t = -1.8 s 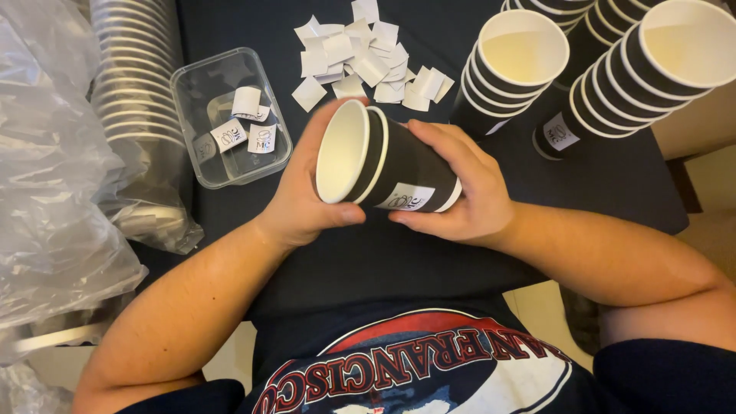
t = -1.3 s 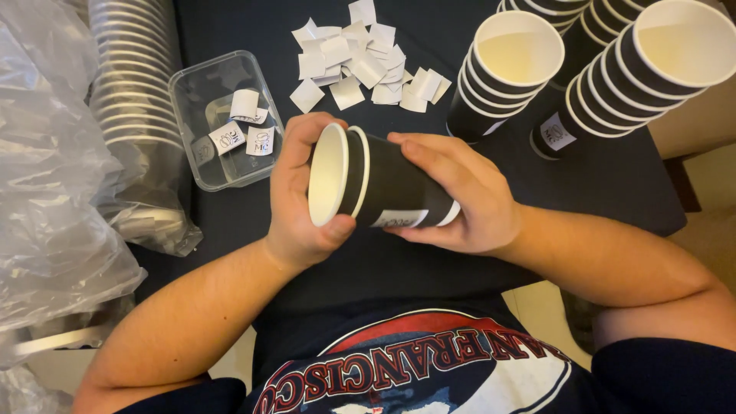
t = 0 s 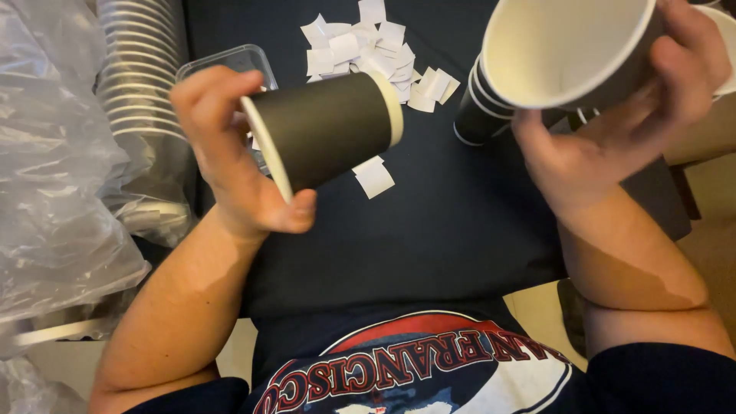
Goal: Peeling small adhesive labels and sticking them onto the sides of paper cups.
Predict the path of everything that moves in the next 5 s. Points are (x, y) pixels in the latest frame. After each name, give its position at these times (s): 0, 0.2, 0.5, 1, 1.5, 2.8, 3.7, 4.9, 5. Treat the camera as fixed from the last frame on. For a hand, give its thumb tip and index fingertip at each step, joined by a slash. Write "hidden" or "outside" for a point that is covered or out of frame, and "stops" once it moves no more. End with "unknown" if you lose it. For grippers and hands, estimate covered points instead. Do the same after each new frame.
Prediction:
black paper cup with MC label: (587, 52) (593, 36) (546, 28) (536, 50) stops
black paper cup: (325, 130) (340, 137) (333, 133) (334, 131) (341, 137) (271, 101) (304, 128) (341, 150) (341, 150)
white label backing paper: (373, 177) (373, 177) (373, 177) (373, 177) (373, 177) (335, 146) hidden hidden hidden
left hand: (310, 193)/(254, 80) (341, 192)/(283, 90) (339, 189)/(282, 84) (335, 179)/(288, 62) (346, 179)/(302, 70) (310, 120)/(240, 26) (329, 148)/(305, 54) (271, 134)/(261, 92) (269, 131)/(261, 95)
right hand: (532, 82)/(668, 49) (527, 56)/(689, 8) (511, 65)/outside (513, 105)/(641, 45) (451, 139)/(458, 93) (353, 127)/(346, 109) (368, 94)/(354, 70) (377, 90)/(368, 79) (377, 91)/(367, 82)

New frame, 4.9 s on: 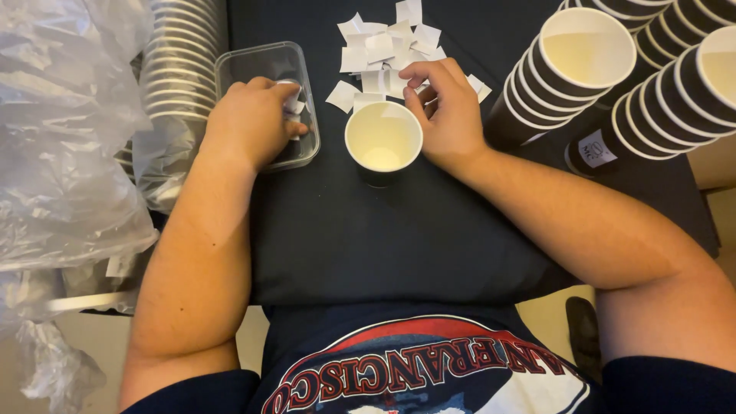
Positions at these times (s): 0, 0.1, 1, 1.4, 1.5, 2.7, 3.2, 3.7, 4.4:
white MC logo label: hidden hidden hidden hidden hidden (465, 158) (478, 165) (466, 183) (450, 154)
small bunch of MC logo labels: hidden hidden (290, 116) (295, 121) (296, 124) (397, 164) (422, 214) (416, 195) (409, 175)
left hand: (302, 129)/(295, 88) (301, 125)/(295, 91) (262, 67)/(276, 56) (285, 116)/(299, 99) (289, 122)/(301, 106) (405, 160)/(419, 151) (427, 204)/(428, 197) (424, 211)/(437, 209) (421, 172)/(420, 164)
right hand: (410, 92)/(402, 81) (410, 92)/(401, 83) (419, 94)/(411, 81) (419, 94)/(410, 83) (419, 94)/(410, 84) (460, 154)/(458, 143) (494, 159)/(471, 155) (471, 176)/(460, 177) (461, 150)/(448, 143)

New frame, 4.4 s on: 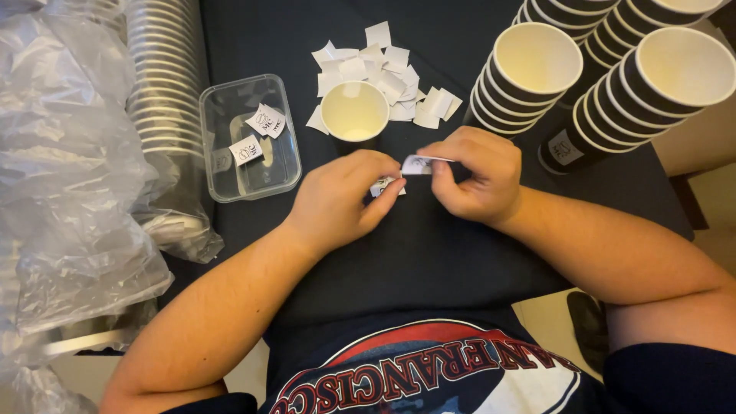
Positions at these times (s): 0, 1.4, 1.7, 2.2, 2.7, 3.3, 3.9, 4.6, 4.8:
white MC logo label: (423, 164) (408, 210) (410, 211) (410, 213) (407, 211) (405, 211) (407, 213) stops
left hand: (399, 183)/(397, 175) (395, 191)/(397, 189) (393, 191)/(396, 189) (394, 193)/(396, 195) stops
right hand: (432, 159)/(420, 154) (404, 216)/(402, 195) (406, 215)/(401, 198) (406, 217)/(401, 200) (402, 221)/(401, 200) (401, 226)/(399, 195) (403, 226)/(400, 198) stops

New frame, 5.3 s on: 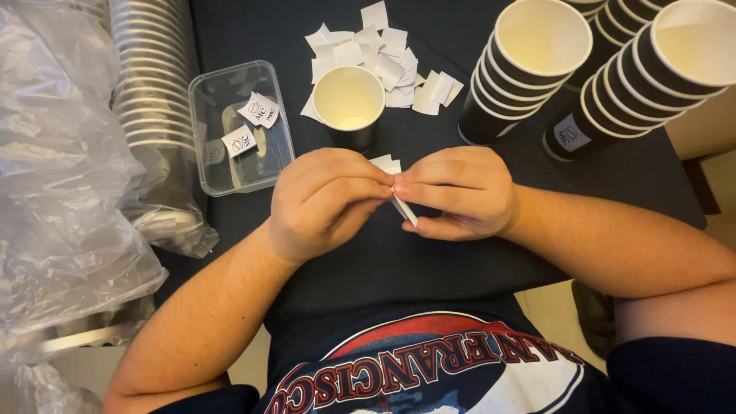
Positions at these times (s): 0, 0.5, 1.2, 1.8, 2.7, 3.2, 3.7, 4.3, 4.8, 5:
right hand: (402, 218)/(395, 194) (398, 217)/(396, 188) (398, 216)/(395, 188) (401, 215)/(397, 190) (402, 214)/(397, 183) (396, 216)/(395, 186) (394, 220)/(393, 191) (396, 199)/(394, 189) (405, 192)/(405, 193) (409, 188)/(410, 190)

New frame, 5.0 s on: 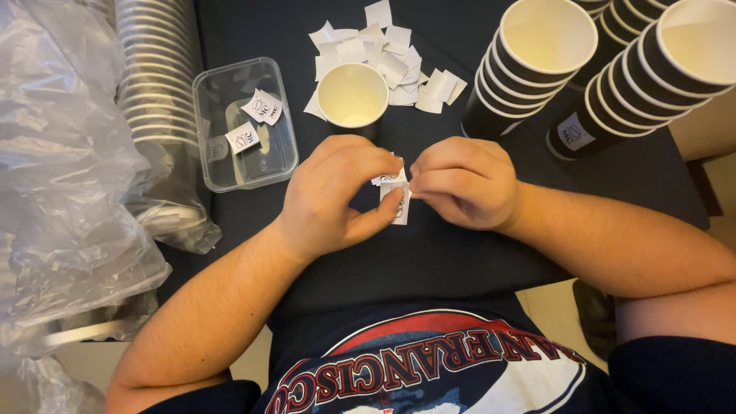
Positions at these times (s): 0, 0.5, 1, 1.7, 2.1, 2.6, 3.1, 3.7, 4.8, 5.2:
black paper cup: (353, 102) (353, 102) (353, 102) (353, 102) (353, 102) (353, 102) (350, 108) (377, 126) (372, 129) (370, 126)
clear plastic container: (245, 124) (245, 124) (245, 124) (245, 124) (245, 124) (245, 124) (247, 108) stops
white MC logo label: (396, 204) (398, 208) (350, 135) (379, 123) (397, 146) (423, 154) (421, 163) (413, 194) (400, 160) (400, 154)
left hand: (400, 181)/(397, 174) (400, 183)/(401, 182) (318, 129)/(318, 131) (351, 131)/(345, 135) (378, 150)/(378, 148) (374, 146)/(335, 77) (368, 141)/(315, 68) (372, 149)/(345, 82) (356, 135)/(347, 90) (361, 138)/(346, 88)
right hand: (411, 185)/(412, 187) (414, 180)/(412, 185) (434, 124)/(442, 123) (405, 153)/(401, 125) (417, 142)/(412, 136) (433, 145)/(432, 138) (428, 158)/(426, 146) (414, 206)/(412, 180) (402, 157)/(407, 145) (404, 151)/(411, 139)

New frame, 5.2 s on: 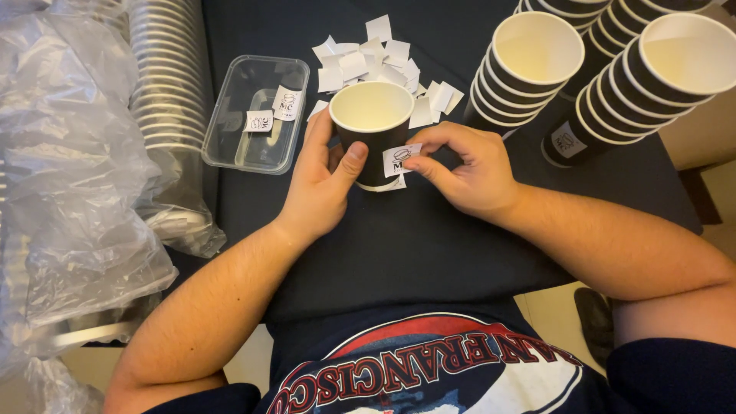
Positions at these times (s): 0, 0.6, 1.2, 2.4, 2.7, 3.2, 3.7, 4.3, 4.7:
black paper cup: (373, 132) (373, 132) (376, 136) (384, 141) (384, 142) (383, 143) (389, 149) stops
white MC logo label: (401, 160) (403, 160) (403, 162) (407, 170) (406, 172) (404, 172) (407, 179) stops
left hand: (363, 144)/(350, 97) (364, 146)/(348, 94) (367, 150)/(357, 99) (375, 156)/(363, 99) (373, 156)/(365, 99) (371, 157)/(363, 101) (373, 159)/(371, 105) (370, 158)/(371, 106) (366, 156)/(378, 106)
right hand: (406, 157)/(412, 145) (403, 157)/(411, 146) (404, 159)/(419, 140) (412, 163)/(428, 150) (421, 154)/(426, 151) (429, 158)/(430, 137) (422, 158)/(430, 142) (424, 159)/(434, 146) (425, 161)/(434, 152)

